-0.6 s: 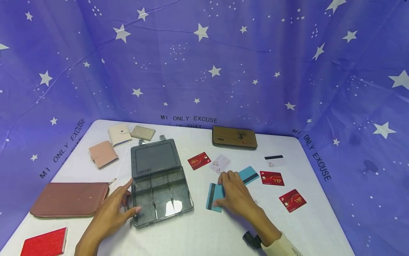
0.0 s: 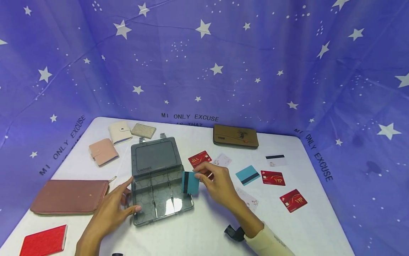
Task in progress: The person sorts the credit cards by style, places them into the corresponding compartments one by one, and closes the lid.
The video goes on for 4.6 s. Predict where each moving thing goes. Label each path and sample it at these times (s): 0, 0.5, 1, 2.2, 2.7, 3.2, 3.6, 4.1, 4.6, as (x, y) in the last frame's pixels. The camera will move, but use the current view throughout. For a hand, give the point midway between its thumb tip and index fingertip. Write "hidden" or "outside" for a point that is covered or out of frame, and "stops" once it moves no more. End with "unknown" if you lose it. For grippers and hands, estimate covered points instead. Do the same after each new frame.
blue card with magnetic stripe: (190, 183) (181, 195) (179, 199) stops
red VIP card: (200, 159) (200, 159) (199, 157) (180, 174) (163, 202) stops
white floral card: (222, 161) (222, 161) (222, 161) (222, 161) (222, 161) (222, 161) (224, 162) (215, 172) (183, 177)
right hand: (203, 174) (188, 185) (196, 169) (189, 165) (172, 189) (202, 162) (232, 160) (228, 162) (196, 165)

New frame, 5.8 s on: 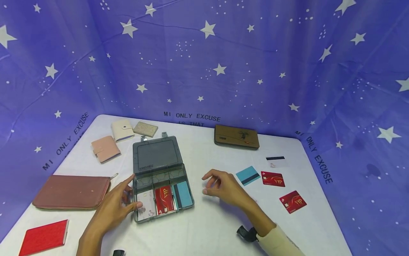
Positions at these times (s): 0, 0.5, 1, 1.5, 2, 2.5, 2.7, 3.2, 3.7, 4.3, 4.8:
white floral card: hidden (243, 198) (221, 193) (170, 196) (147, 202) stops
blue card with magnetic stripe: (247, 176) (247, 176) (247, 176) (247, 176) (247, 176) (247, 176) (247, 176) (247, 176) (247, 176) (246, 177) (215, 189)
right hand: (212, 186) (252, 198) (231, 187) (182, 187) (170, 189) (166, 196) (161, 195) (166, 196) (218, 176) (250, 178) (221, 177)

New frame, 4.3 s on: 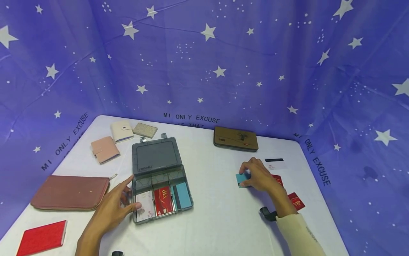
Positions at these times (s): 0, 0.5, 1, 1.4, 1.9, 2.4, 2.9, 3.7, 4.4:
blue card with magnetic stripe: (245, 178) (214, 190) (183, 193) stops
red VIP card: (277, 180) (277, 180) (277, 180) (277, 180) (268, 178) (266, 184) (213, 189) (164, 201) (164, 201)
right hand: (249, 179) (220, 178) (193, 180) (212, 178) (266, 178) (270, 181) (222, 179) (187, 182) (263, 159)

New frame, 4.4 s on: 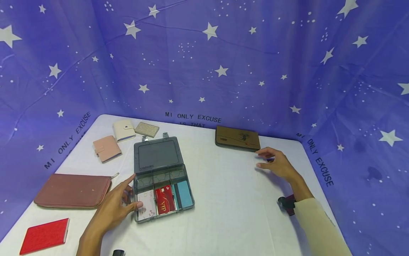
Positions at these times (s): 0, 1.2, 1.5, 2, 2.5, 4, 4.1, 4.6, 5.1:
white card with magnetic stripe: (272, 161) (221, 182) (185, 192) (149, 201) (146, 205) stops
red VIP card: (290, 201) (290, 201) (290, 201) (290, 201) (290, 201) (283, 203) (276, 204) (220, 195) (165, 198)
right hand: (265, 159) (231, 170) (196, 179) (162, 188) (173, 187) (287, 201) (280, 199) (230, 186) (179, 186)

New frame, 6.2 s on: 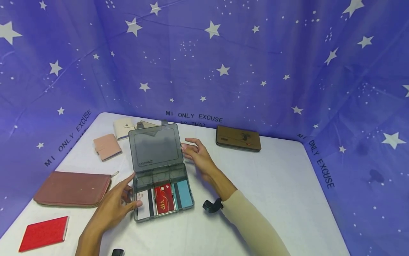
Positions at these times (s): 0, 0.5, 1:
gray plastic compartment box with lid: (161, 173) (164, 187) (167, 186)
left hand: (148, 188) (132, 178) (149, 177)
right hand: (193, 143) (197, 156) (188, 196)

